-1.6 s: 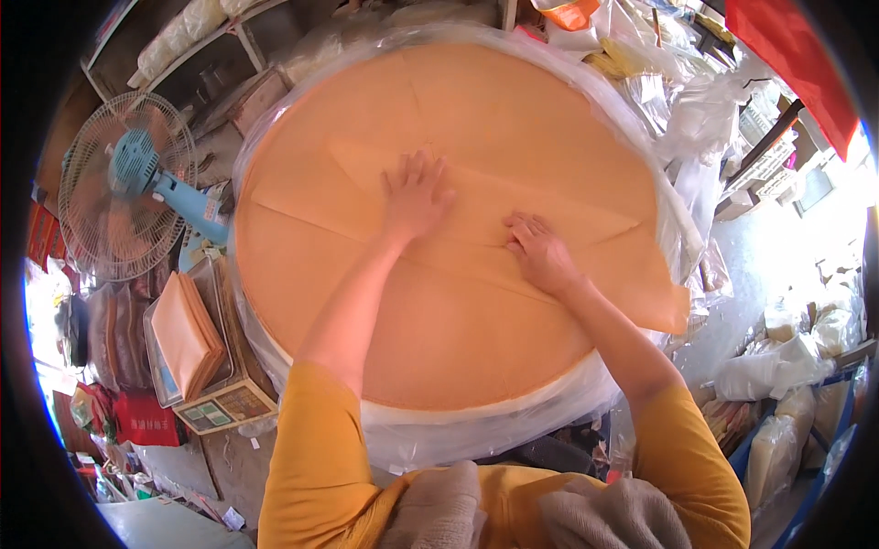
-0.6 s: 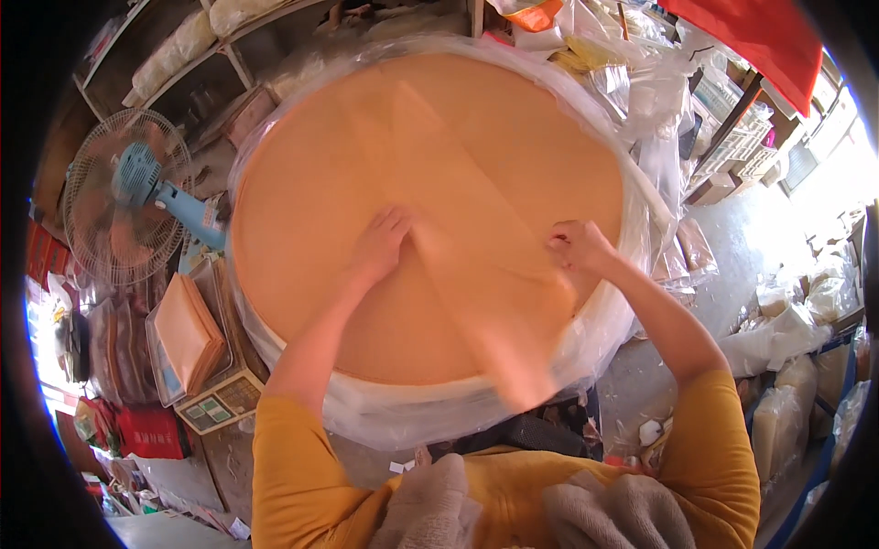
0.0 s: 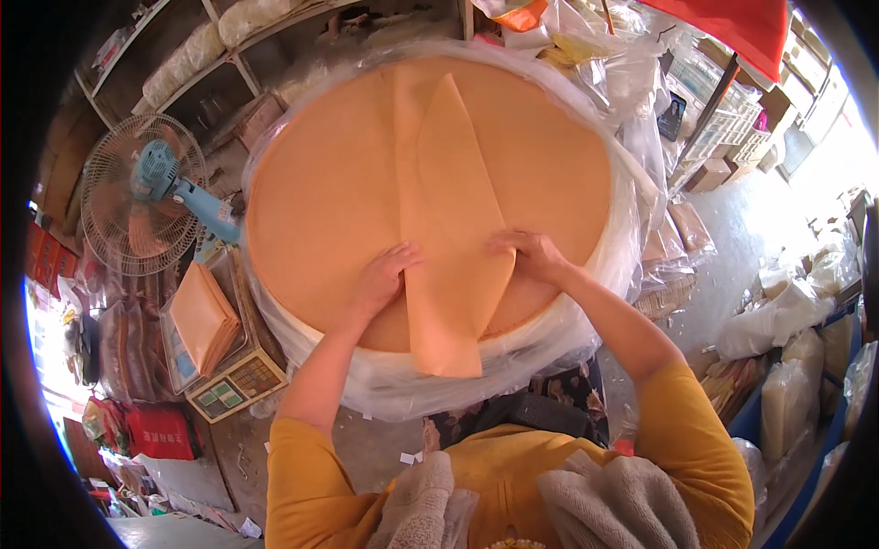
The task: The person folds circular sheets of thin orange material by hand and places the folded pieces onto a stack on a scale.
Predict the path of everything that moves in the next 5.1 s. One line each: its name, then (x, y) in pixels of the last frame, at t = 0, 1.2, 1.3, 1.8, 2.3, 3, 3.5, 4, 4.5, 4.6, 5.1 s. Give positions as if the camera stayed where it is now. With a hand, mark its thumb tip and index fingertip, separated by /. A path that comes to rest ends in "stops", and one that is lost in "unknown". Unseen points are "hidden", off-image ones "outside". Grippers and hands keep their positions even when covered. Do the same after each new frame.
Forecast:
thin orange sheet: (450, 226) (460, 225) (463, 218) (464, 223) (457, 204) (472, 232) (470, 231) (467, 225) (466, 225) (469, 226) (472, 254)
left hand: (412, 279)/(423, 253) (473, 294)/(455, 259) (473, 288)/(455, 254) (404, 178)/(398, 167) (405, 178)/(406, 176) (456, 270)/(444, 236) (454, 270)/(446, 240) (447, 269)/(437, 245) (452, 287)/(441, 261) (458, 300)/(451, 267) (433, 337)/(448, 310)
right hand: (505, 259)/(493, 239) (501, 257)/(509, 239) (492, 276)/(496, 248) (503, 187)/(509, 177) (487, 161)/(485, 155) (498, 196)/(506, 190) (497, 183)/(499, 180) (503, 225)/(501, 214) (500, 247)/(494, 227) (501, 248)/(495, 227) (538, 280)/(513, 268)

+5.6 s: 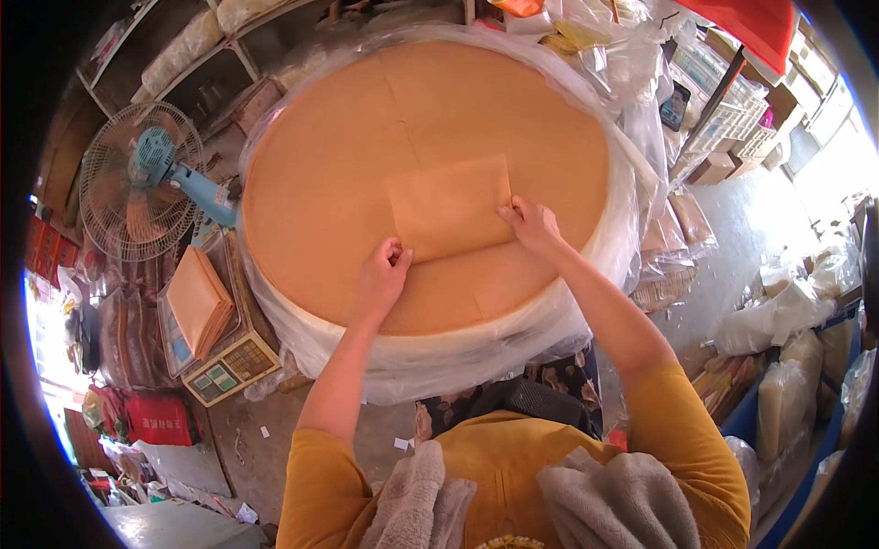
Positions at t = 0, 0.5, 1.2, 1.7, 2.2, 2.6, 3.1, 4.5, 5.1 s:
thin orange sheet: (450, 207) (459, 211) (461, 219) (421, 247) (183, 285) (192, 292) (291, 236) (187, 296) (195, 293)
left hand: (409, 254)/(405, 249) (442, 211)/(422, 180) (447, 214)/(430, 188) (388, 255)/(378, 244) (175, 317)/(164, 308) (181, 316)/(173, 308) (244, 267)/(238, 254) (180, 330)/(176, 317) (377, 290)/(365, 257)
right hand: (502, 209)/(518, 220) (501, 209)/(509, 206) (467, 207)/(467, 182) (530, 209)/(532, 193) (535, 206)/(537, 189) (533, 210)/(536, 192) (413, 234)/(396, 244) (540, 265)/(533, 253) (503, 306)/(501, 306)

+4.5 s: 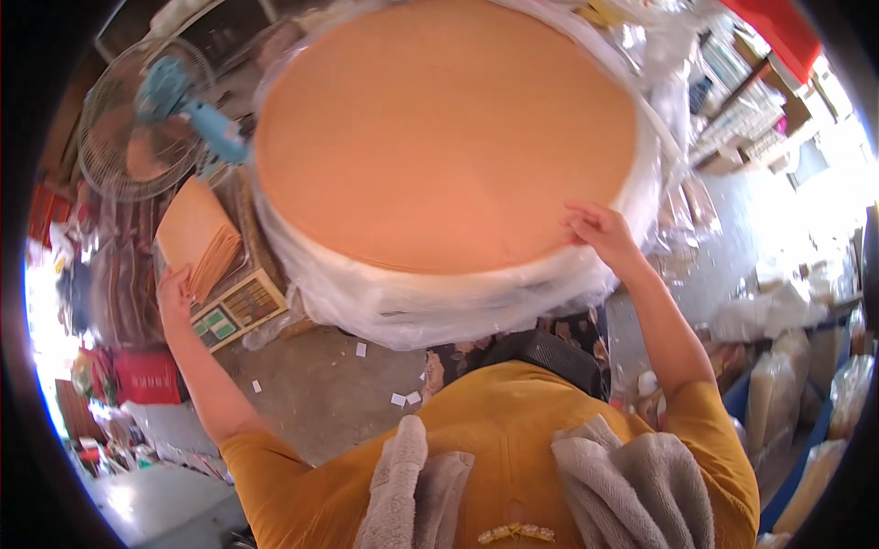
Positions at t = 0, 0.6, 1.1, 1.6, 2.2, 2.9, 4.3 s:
thin orange sheet: (522, 130) (522, 130) (522, 130) (533, 129) (564, 73) (581, 171) (570, 186)
left hand: (182, 267)/(179, 254) (408, 225)/(399, 191) (458, 243)/(461, 213) (539, 229)/(543, 204) (536, 222)/(526, 190) (470, 107)/(469, 99) (487, 188)/(505, 162)
right hand: (573, 219)/(565, 207) (531, 256)/(528, 257) (520, 263)/(520, 260) (549, 219)/(546, 188) (637, 127)/(620, 98) (739, 335)/(730, 325) (762, 355)/(761, 352)

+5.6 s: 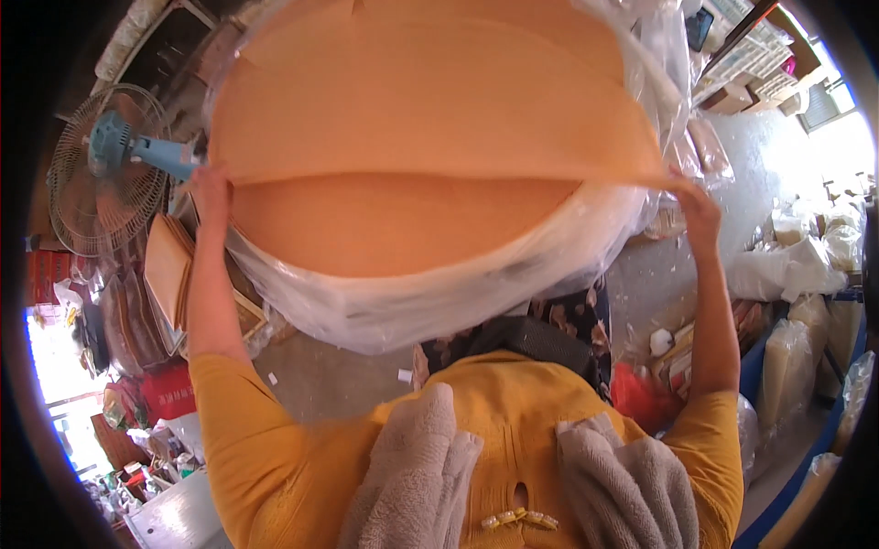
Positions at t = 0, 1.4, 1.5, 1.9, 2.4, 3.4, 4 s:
thin orange sheet: (433, 110) (434, 100) (434, 104) (447, 97) (403, 106) (418, 120) (418, 124)
left hand: (221, 180)/(226, 177) (347, 154)/(333, 125) (294, 161)/(279, 138) (353, 164)/(343, 134) (434, 207)/(434, 161) (394, 101)/(379, 72) (323, 129)/(302, 111)
right hand: (678, 193)/(673, 179) (507, 163)/(494, 133) (532, 157)/(526, 128) (558, 97)/(559, 71) (470, 27)/(470, 25) (467, 138)/(462, 127) (536, 94)/(532, 69)

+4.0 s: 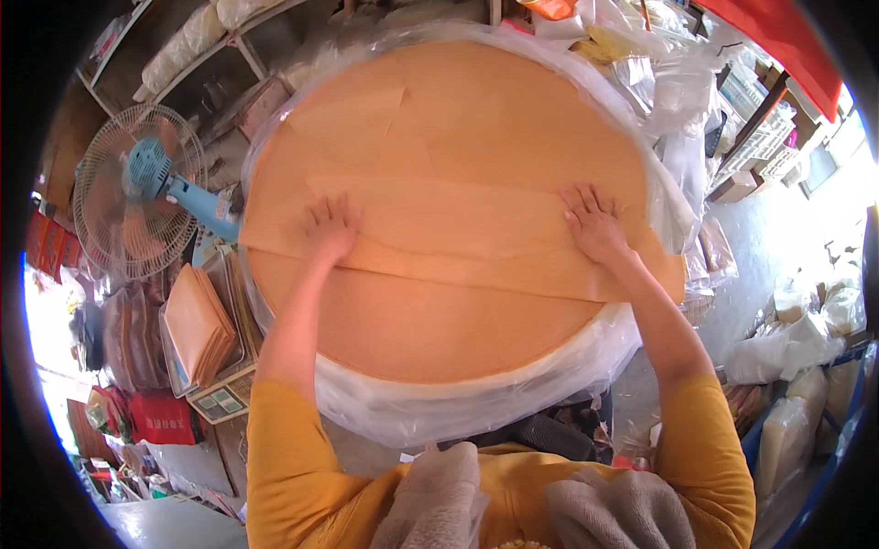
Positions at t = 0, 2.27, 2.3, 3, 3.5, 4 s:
thin orange sheet: (460, 236) (519, 236) (517, 236) (514, 232) (513, 234) (522, 221)
left hand: (371, 222)/(352, 199) (466, 303)/(464, 290) (466, 307)/(464, 294) (466, 308)/(462, 294) (468, 308)/(462, 295) (501, 297)/(485, 253)
right hand: (568, 218)/(567, 192) (562, 268)/(568, 273) (561, 270)/(568, 275) (560, 255)/(567, 264) (564, 252)/(570, 256) (560, 258)/(560, 238)

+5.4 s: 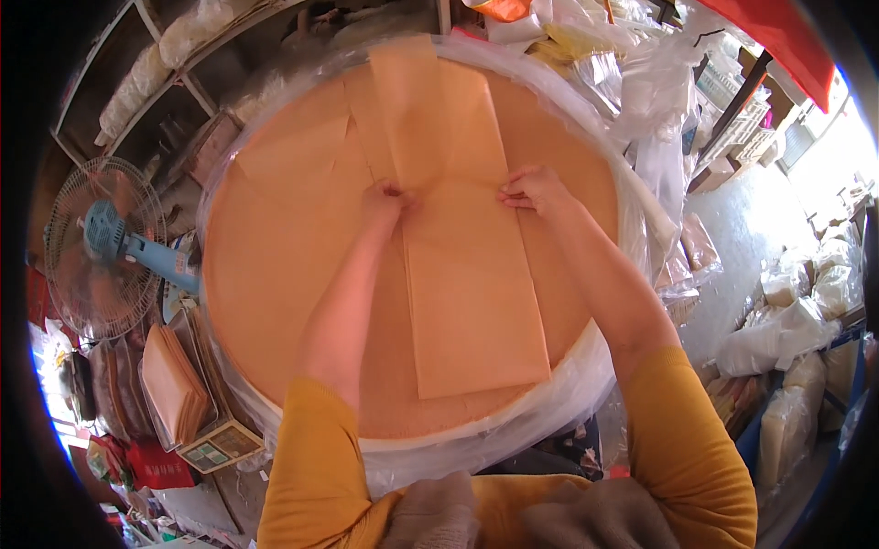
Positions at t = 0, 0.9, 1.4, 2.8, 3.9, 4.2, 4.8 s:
thin orange sheet: (464, 240) (475, 285) (474, 288) (470, 272) (327, 358) (360, 422) (335, 459)
left hand: (409, 195)/(406, 196) (466, 339)/(452, 295) (442, 375)/(447, 333) (466, 268)/(443, 231) (305, 374)/(286, 348) (325, 389)/(321, 362) (280, 439)/(300, 399)
right hand: (505, 189)/(506, 181) (518, 249)/(527, 234) (515, 279)/(501, 255) (498, 250)/(500, 212) (470, 301)/(458, 249) (342, 374)/(309, 369) (306, 396)/(297, 414)

